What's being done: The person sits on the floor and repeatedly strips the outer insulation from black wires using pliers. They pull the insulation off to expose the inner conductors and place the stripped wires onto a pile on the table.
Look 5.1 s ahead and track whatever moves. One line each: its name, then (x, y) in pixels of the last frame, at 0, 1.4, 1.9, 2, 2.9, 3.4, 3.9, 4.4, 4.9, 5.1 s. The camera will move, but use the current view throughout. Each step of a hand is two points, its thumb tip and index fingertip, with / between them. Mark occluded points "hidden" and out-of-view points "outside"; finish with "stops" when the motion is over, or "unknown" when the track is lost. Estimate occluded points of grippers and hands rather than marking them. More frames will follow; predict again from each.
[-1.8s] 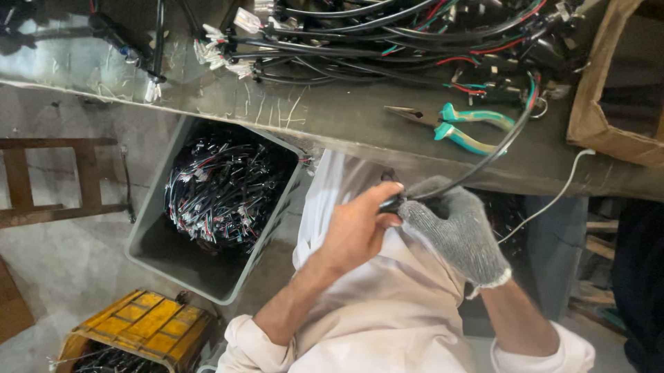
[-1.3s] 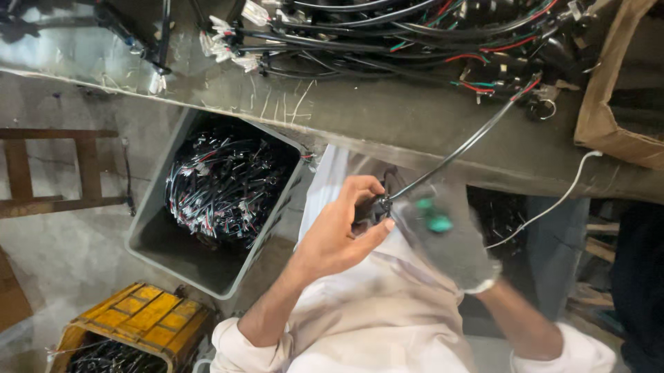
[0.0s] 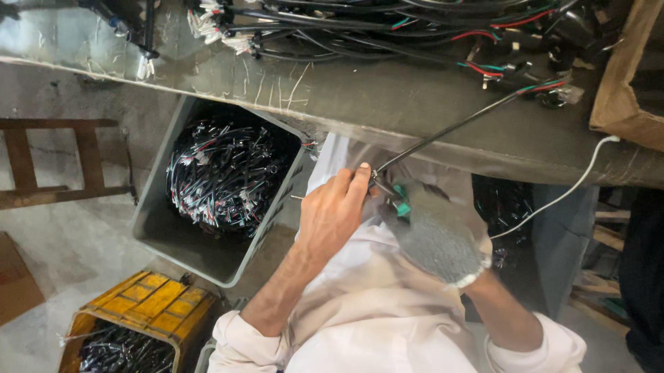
teal-handled needle-nose pliers: (400, 201) (454, 99) (460, 94) (462, 98) (462, 98) (462, 98) (462, 98) (462, 98) (458, 139) (446, 202)
black cable with switch and colored wires: hidden hidden outside outside (422, 207) (488, 146) (507, 164) (493, 146) (465, 102) (462, 123)
left hand: (374, 190)/(365, 163) outside outside outside (388, 207)/(375, 188) (404, 208)/(407, 189) (396, 211)/(403, 189) (404, 204)/(412, 184) (381, 190)/(379, 163) (392, 218)/(378, 181)
right hand: (388, 209)/(397, 186) (427, 121)/(458, 85) (441, 108)/(474, 74) (483, 108)/(532, 70) (424, 223)/(420, 194) (432, 194)/(431, 186) (408, 217)/(419, 200) (407, 206)/(420, 188) (436, 155)/(469, 103) (414, 200)/(426, 186)

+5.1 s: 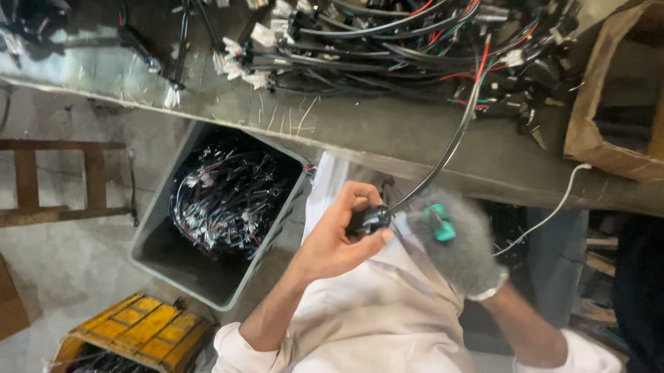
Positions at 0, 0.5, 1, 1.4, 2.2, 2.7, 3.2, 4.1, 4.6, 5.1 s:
teal-handled needle-nose pliers: (440, 222) (411, 221) (410, 223) (407, 233) (402, 219) (400, 220) (415, 216) (446, 134) stops
black cable with switch and colored wires: (451, 150) (458, 171) (445, 150) (441, 147) (443, 148) (438, 135) (450, 145) hidden hidden hidden
black cable with switch and colored wires: hidden hidden hidden hidden hidden hidden hidden outside (424, 177) (411, 206)
left hand: (390, 236)/(377, 202) (386, 248)/(380, 221) (380, 237)/(370, 208) (379, 224)/(369, 199) (372, 221)/(368, 201) (383, 212)/(369, 183) (371, 232)/(370, 211) outside (385, 183)/(385, 162) (357, 195)/(344, 183)
right hand: (411, 220)/(421, 207) (402, 225)/(401, 208) (397, 232)/(401, 205) (389, 241)/(397, 217) (387, 223)/(393, 200) (379, 224)/(383, 198) (397, 223)/(400, 203) (422, 150)/(450, 118) (456, 181)/(457, 157) (409, 230)/(408, 197)

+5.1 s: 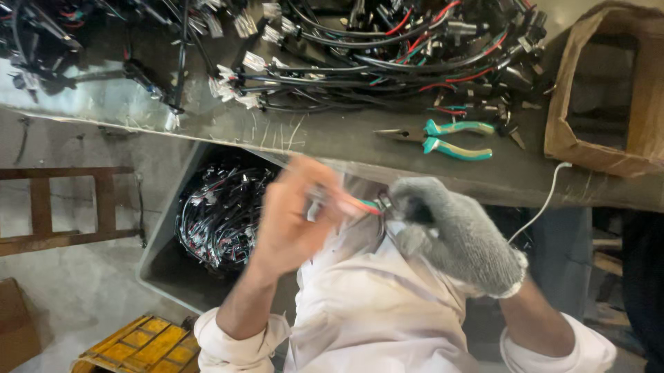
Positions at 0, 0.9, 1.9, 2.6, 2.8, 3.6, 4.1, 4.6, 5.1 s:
teal-handled needle-nose pliers: (433, 137) (433, 137) (433, 137) (433, 137) (433, 137) (409, 225) (407, 236) (400, 231) (394, 219)
black cable with switch and colored wires: (399, 210) (477, 168) (484, 178) (468, 167) (439, 147) (446, 179) (435, 160) (438, 163) (431, 160)
left hand: (347, 202)/(333, 192) (381, 343)/(369, 313) (390, 231)/(397, 215) (394, 231)/(401, 214) (373, 210)/(379, 195) (382, 246)/(379, 224) (378, 228)/(363, 203) (369, 220)/(364, 196) (373, 218)/(362, 194)
right hand: (400, 234)/(397, 203) (456, 205)/(435, 205) (401, 230)/(408, 215) (407, 225)/(414, 213) (431, 200)/(434, 166) (400, 230)/(401, 216) (392, 245)/(393, 222) (385, 239)/(395, 222) (377, 224)/(383, 205)

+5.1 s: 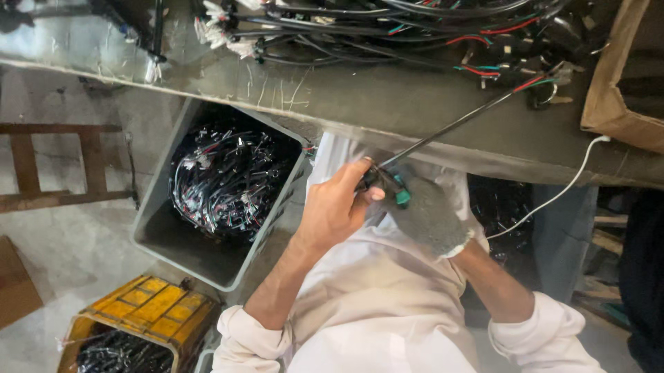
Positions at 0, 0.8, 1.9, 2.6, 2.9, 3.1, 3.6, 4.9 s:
teal-handled needle-nose pliers: (400, 192) (447, 109) (449, 105) (449, 105) (449, 105) (449, 105) (449, 105) (451, 152)
black cable with switch and colored wires: hidden hidden (418, 190) (468, 146) (500, 150) (501, 154) (502, 170) (455, 118)
left hand: (379, 191)/(368, 165) (293, 142)/(276, 125) (362, 171)/(343, 163) (389, 204)/(380, 160) (395, 214)/(393, 195) (396, 215)/(398, 194) (408, 222)/(409, 195) (374, 185)/(372, 157)
right hand: (382, 197)/(389, 176) (412, 132)/(450, 82) (427, 206)/(420, 187) (436, 187)/(428, 189) (417, 205)/(417, 187) (404, 210)/(418, 190) (411, 217)/(427, 192) (421, 156)/(458, 130)

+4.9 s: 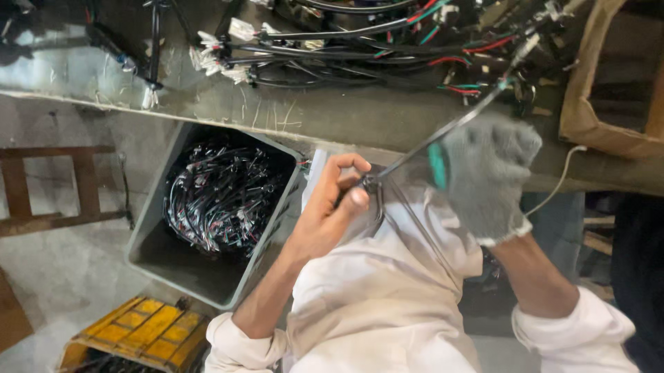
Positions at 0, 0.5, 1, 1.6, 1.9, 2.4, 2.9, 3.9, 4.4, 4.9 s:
teal-handled needle-nose pliers: (439, 165) (406, 211) (409, 221) (396, 218) (389, 205) (409, 208) (400, 205) (408, 208) (440, 121) (444, 119)
black cable with switch and colored wires: (441, 133) (461, 167) (451, 158) (451, 155) (449, 151) (450, 149) (452, 147) (447, 151) hidden hidden
left hand: (367, 199)/(364, 171) (384, 237)/(378, 210) (374, 222)/(365, 194) (368, 206)/(362, 182) (371, 204)/(360, 173) (384, 214)/(371, 182) (386, 202)/(369, 171) (364, 229)/(353, 199) (286, 155)/(261, 137) outside
right hand: (411, 169)/(445, 144) (399, 215)/(399, 200) (394, 227)/(395, 194) (382, 229)/(390, 201) (375, 213)/(378, 191) (390, 218)/(391, 195) (383, 217)/(385, 195) (389, 222)/(393, 196) (409, 147)/(437, 101) (493, 136)/(513, 107)

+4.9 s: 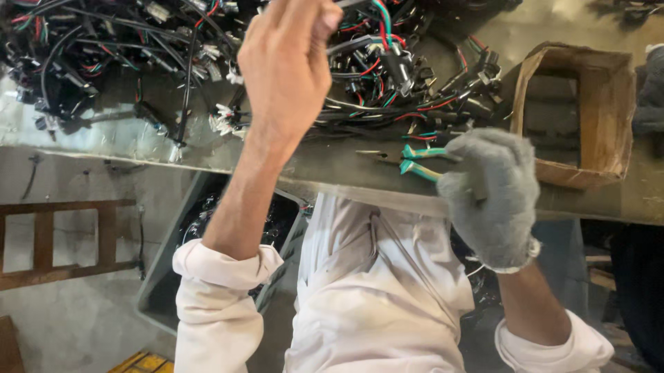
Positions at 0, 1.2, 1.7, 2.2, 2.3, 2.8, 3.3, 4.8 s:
teal-handled needle-nose pliers: (411, 161) (411, 161) (411, 161) (411, 161) (411, 161) (411, 161) (415, 204) (399, 251)
black cable with switch and colored wires: (353, 6) (407, 280) (403, 220) (495, 189) (501, 196) (452, 180) (420, 162) (420, 182)
left hand: (323, 21)/(325, 18) (336, 263)/(326, 260) (304, 267)/(304, 221) (391, 256)/(391, 233) (391, 249)/(395, 230) (392, 237)/(396, 221) (362, 216)/(359, 195) (370, 242)/(361, 218)
right hand: (445, 173)/(454, 149) (420, 278)/(416, 267) (413, 259)/(406, 260) (410, 248)/(415, 232) (402, 252)/(410, 233) (400, 234)/(407, 223) (405, 204)/(417, 181) (383, 263)/(391, 245)

